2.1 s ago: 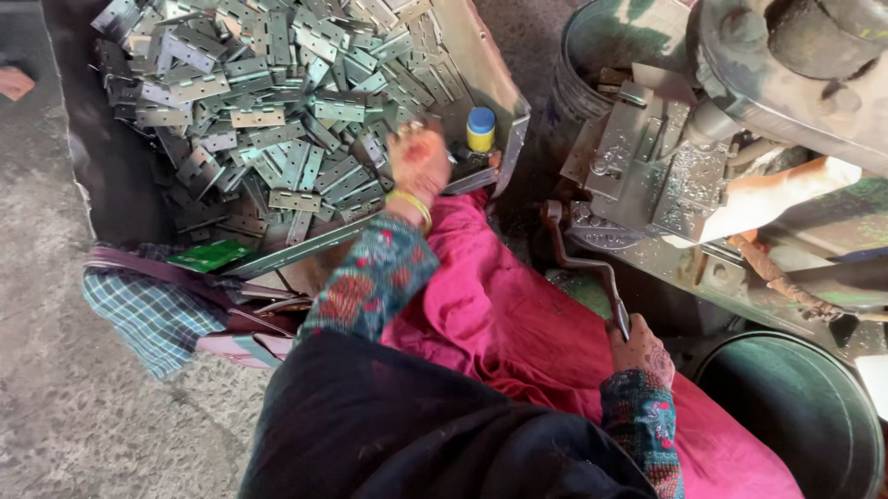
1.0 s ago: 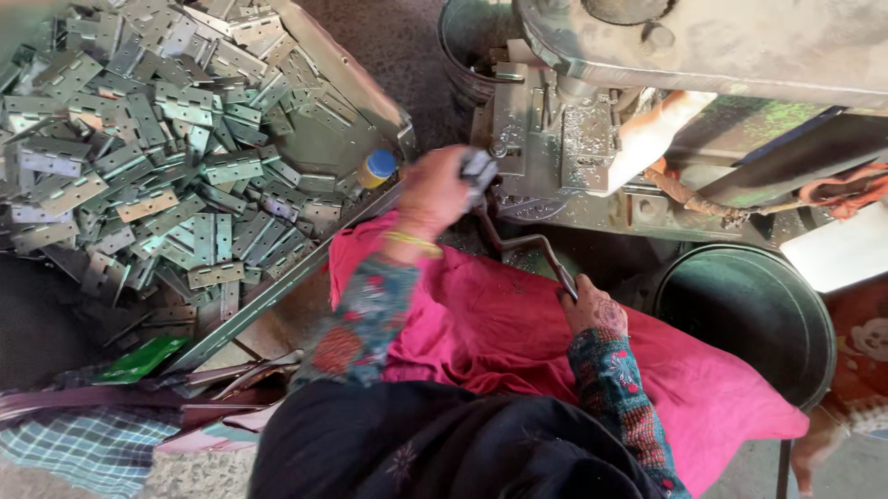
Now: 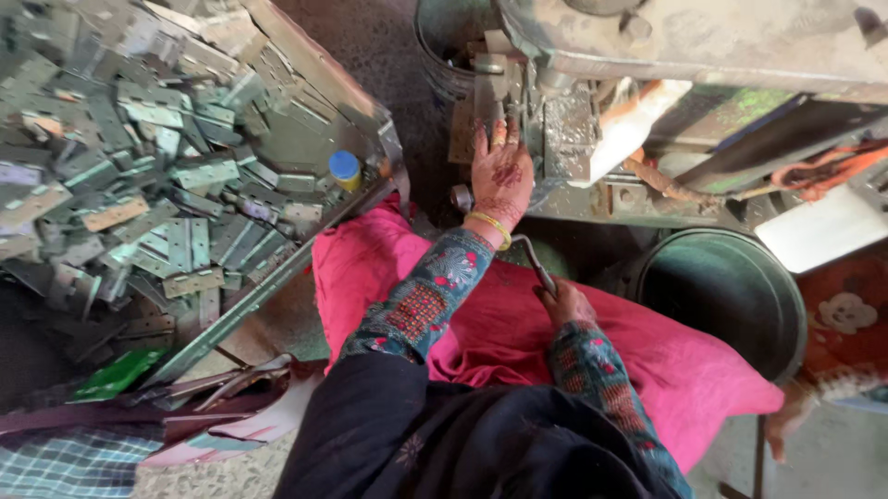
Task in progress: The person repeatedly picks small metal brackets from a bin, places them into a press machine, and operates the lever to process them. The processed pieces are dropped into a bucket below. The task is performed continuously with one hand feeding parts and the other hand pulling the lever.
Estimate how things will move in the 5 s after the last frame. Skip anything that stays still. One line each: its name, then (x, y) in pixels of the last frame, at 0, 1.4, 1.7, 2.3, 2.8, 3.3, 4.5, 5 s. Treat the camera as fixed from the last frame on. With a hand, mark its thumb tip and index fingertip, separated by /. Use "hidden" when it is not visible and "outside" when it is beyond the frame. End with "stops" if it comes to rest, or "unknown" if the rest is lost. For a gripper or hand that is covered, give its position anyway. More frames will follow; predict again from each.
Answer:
steel hinge brackets: (497, 114) (488, 94) (490, 95) hidden hidden hidden hidden hidden
steel hinge bracket: hidden hidden hidden (494, 170) (502, 156) (503, 139) (505, 117) (499, 106)
left hand: (520, 158)/(517, 144) (512, 132)/(504, 122) (515, 134)/(509, 122) (511, 219)/(516, 198) (524, 212)/(518, 180) (521, 179)/(516, 162) (524, 152)/(516, 135) (516, 134)/(510, 119)
right hand: (535, 289)/(546, 289) (534, 293)/(551, 300) (533, 298)/(542, 293) (551, 270)/(566, 259) (546, 276)/(567, 261) (545, 272)/(564, 261) (537, 295)/(549, 294) (538, 304)/(548, 295)

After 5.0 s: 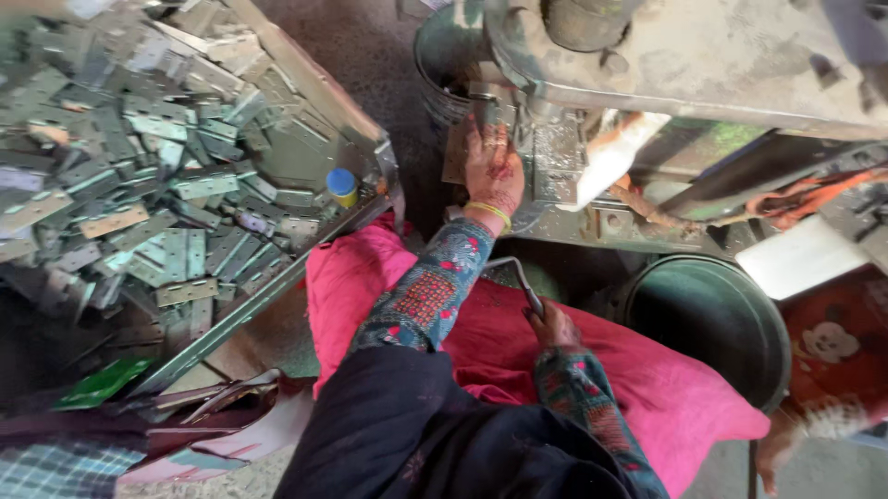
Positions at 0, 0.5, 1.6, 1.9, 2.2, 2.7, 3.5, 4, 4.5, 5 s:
bent metal press lever: (515, 262) (503, 254) (508, 248) (501, 240) (525, 225) (525, 225) (530, 226) (521, 239) (514, 247) (514, 246)
steel hinge brackets: hidden hidden (264, 170) (279, 188) (489, 269) (492, 278) (506, 161) (489, 138) (487, 132) (488, 125)
left hand: (504, 142)/(499, 128) (351, 215)/(352, 200) (302, 177)/(293, 165) (297, 201)/(279, 176) (487, 289)/(490, 254) (493, 286)/(495, 271) (505, 186)/(502, 148) (507, 173)/(502, 160) (505, 168)/(502, 153) (502, 165)/(498, 154)
right hand: (524, 308)/(534, 300) (529, 302)/(543, 295) (532, 300)/(549, 290) (539, 279)/(552, 256) (499, 312)/(508, 258) (503, 303)/(503, 275) (550, 222)/(557, 217) (538, 282)/(557, 274) (531, 295)/(550, 298) (535, 295)/(552, 300)

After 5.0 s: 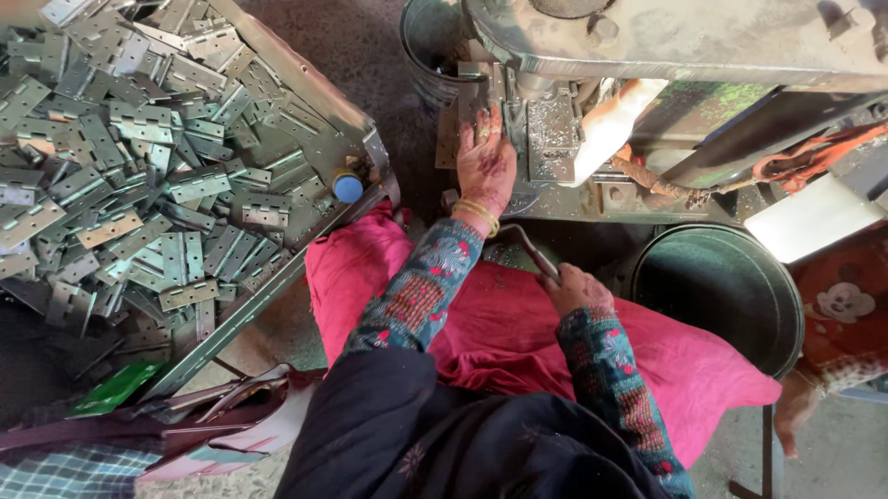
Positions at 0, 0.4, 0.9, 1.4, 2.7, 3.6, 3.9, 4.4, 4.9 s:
steel hinge bracket: hidden hidden hidden hidden (490, 154) (487, 120) (483, 116) stops
left hand: (502, 150)/(497, 138) (501, 149)/(498, 144) (500, 137)/(493, 124) (503, 131)/(496, 120) (512, 188)/(511, 178) (506, 162)/(502, 141) (505, 156)/(495, 141) stops
right hand: (542, 280)/(561, 284) (537, 287)/(549, 286) (534, 285)/(552, 288) (538, 281)/(554, 287) (540, 266)/(555, 258) (525, 293)/(537, 290) (533, 286)/(549, 287) (535, 286)/(554, 288) (525, 288)/(541, 294)

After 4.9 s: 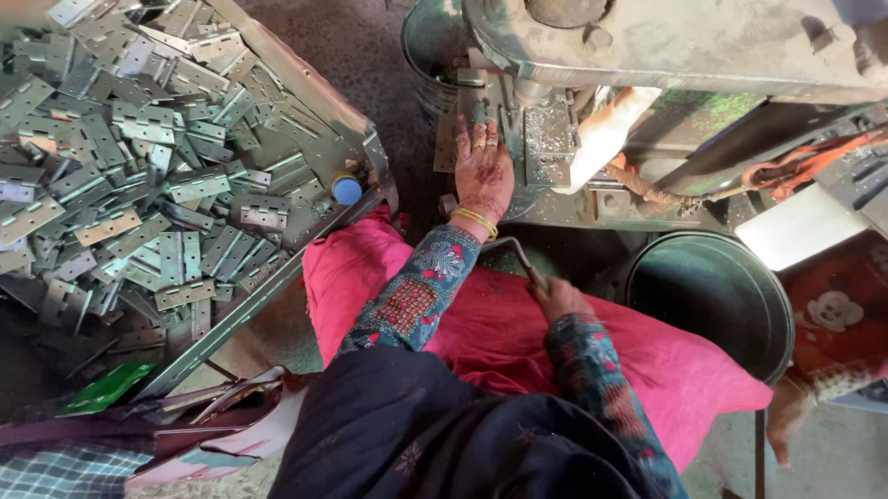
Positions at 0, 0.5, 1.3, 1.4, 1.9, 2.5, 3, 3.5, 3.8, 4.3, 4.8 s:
bent metal press lever: (513, 243) (510, 238) (511, 233) (510, 232) (511, 232) (514, 231) (512, 231) (519, 232) (534, 252) (534, 248) (527, 231)
steel hinge bracket: (481, 114) (478, 86) hidden hidden hidden hidden hidden hidden hidden hidden hidden
steel hinge brackets: hidden hidden hidden hidden (241, 178) (274, 187) (274, 188) (452, 172) (517, 158) (508, 149) (489, 127)
left hand: (501, 153)/(495, 141) (498, 125)/(486, 91) (293, 195)/(278, 179) (267, 208)/(239, 187) (284, 210)/(262, 174) (273, 199)/(254, 176) (269, 204)/(250, 193) (430, 171)/(442, 152) (532, 189)/(533, 170) (524, 178)/(519, 166) (509, 168)/(505, 155)
right hand: (527, 286)/(543, 292) (527, 283)/(534, 282) (536, 283)/(554, 277) (536, 283)/(553, 280) (533, 284)/(552, 277) (537, 284)/(555, 277) (534, 281)/(553, 275) (540, 281)/(558, 283) (538, 277)/(557, 279) (543, 270)/(564, 271) (540, 272)/(564, 273)

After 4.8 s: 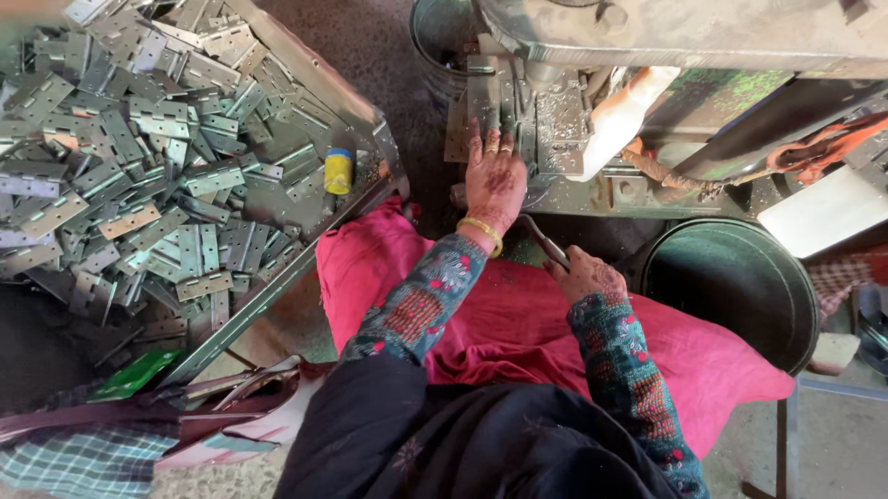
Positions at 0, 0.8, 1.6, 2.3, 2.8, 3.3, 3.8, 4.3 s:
steel hinge brackets: (490, 122) (491, 97) (480, 84) hidden hidden hidden hidden hidden
steel hinge bracket: hidden hidden hidden (487, 162) (491, 112) (489, 101) (487, 97) (488, 93)
left hand: (512, 163)/(507, 149) (509, 136)/(503, 111) (503, 127)/(494, 112) (510, 210)/(514, 184) (522, 149)/(521, 136) (509, 136)/(504, 128) (503, 131)/(495, 101) (508, 139)/(503, 127)
right hand: (545, 268)/(570, 268) (540, 276)/(558, 282) (542, 277)/(558, 278) (558, 238)/(570, 234) (554, 242)/(567, 238) (547, 261)/(566, 255) (543, 275)/(564, 280) (534, 283)/(548, 285)

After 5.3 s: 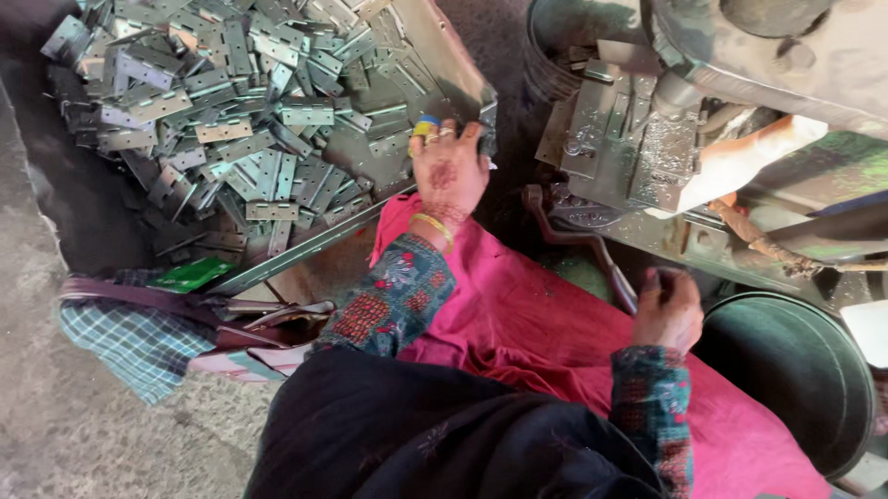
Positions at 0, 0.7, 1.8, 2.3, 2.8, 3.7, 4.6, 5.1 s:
yellow jar with blue lid: (425, 133) (434, 127) (442, 119) (439, 114) (443, 126) stops
steel hinge brackets: hidden hidden hidden hidden hidden (385, 148) (386, 172) (375, 139)
left hand: (483, 160)/(478, 133) (443, 151)/(412, 104) (432, 147)/(425, 105) (441, 123)/(425, 93) (446, 146)/(422, 106) (399, 163)/(381, 133) (386, 163)/(367, 135) (372, 147)/(362, 126)
right hand: (649, 275)/(656, 278) (622, 272)/(633, 276) (625, 280)/(638, 279) (622, 282)/(637, 279) (621, 286)/(637, 279) (623, 290)/(635, 281) (619, 292)/(630, 284) (616, 290)/(627, 285)

